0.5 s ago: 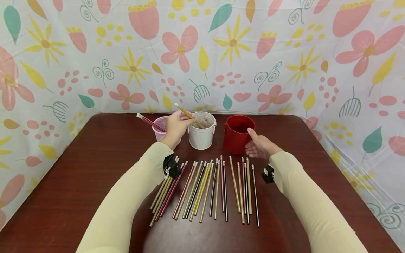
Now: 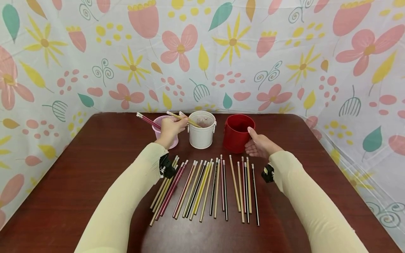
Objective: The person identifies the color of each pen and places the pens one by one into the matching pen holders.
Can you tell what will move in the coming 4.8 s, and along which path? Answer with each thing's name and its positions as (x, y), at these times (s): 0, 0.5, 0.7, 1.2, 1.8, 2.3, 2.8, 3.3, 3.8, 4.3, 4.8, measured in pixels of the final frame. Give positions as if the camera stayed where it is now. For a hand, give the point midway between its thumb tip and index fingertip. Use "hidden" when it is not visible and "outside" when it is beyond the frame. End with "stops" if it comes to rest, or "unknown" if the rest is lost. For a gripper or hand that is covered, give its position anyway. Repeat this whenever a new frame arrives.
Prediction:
yellow pencil: (163, 183) (163, 183) (163, 183) (163, 183) (163, 183) (163, 183) (162, 183) (162, 182) (163, 165) (163, 149) (159, 138)

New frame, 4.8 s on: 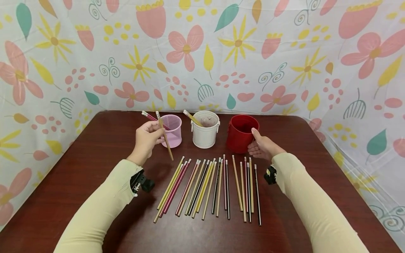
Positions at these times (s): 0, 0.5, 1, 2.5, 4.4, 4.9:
yellow pencil: (165, 136) (160, 129) (169, 119) (190, 117) (194, 120) (194, 119)
left hand: (170, 127) (162, 120) (171, 113) (195, 115) (199, 124) (189, 155)

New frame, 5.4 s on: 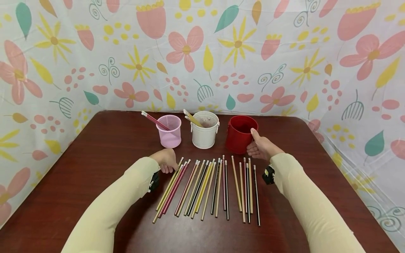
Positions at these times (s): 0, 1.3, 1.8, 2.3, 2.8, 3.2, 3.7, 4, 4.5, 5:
yellow pencil: hidden (170, 153) (168, 135) (159, 113) (163, 106) (180, 104) (192, 112) (194, 118) (189, 121) (195, 118)

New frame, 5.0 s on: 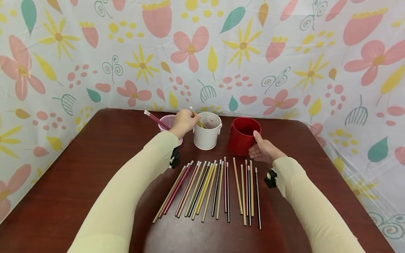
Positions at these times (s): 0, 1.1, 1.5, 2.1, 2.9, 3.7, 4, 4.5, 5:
yellow pencil: (169, 195) (169, 195) (169, 195) (167, 193) (162, 175) (165, 145) (166, 129) (175, 115) (188, 108)
left hand: (204, 120) (204, 131) (190, 164) (187, 173) (183, 161) (167, 130) (161, 116) (169, 108) (184, 102)

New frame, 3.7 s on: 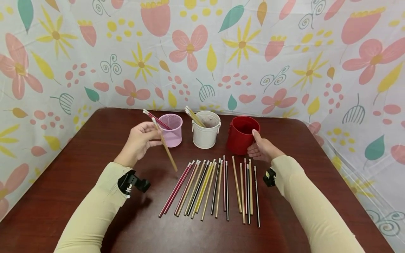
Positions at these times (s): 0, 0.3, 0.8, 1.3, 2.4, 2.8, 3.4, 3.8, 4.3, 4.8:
yellow pencil: (165, 144) (165, 128) (174, 114) (187, 107) (196, 119) stops
red pencil: (175, 190) (175, 190) (175, 190) (175, 190) (175, 190) (175, 190) (175, 190) (175, 190) (175, 192) (171, 178)
left hand: (166, 129) (160, 115) (168, 107) (183, 101) (203, 121) (202, 124) (194, 159) (189, 171) (187, 178) (187, 170)

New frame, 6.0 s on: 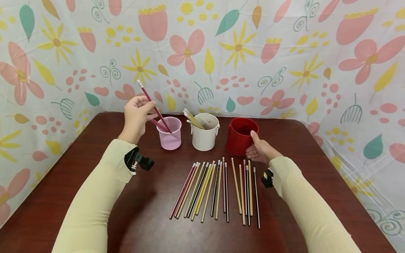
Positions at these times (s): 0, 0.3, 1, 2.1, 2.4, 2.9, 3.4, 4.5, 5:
red pencil: (154, 106) (151, 103) (161, 114) (156, 123) stops
red pencil: (182, 191) (182, 191) (182, 191) (182, 191) (182, 191) (182, 191) (182, 191) (178, 173) (173, 145)
left hand: (159, 102) (154, 99) (165, 111) (161, 124) (163, 124) (164, 128) (192, 175) (188, 170) (184, 138)

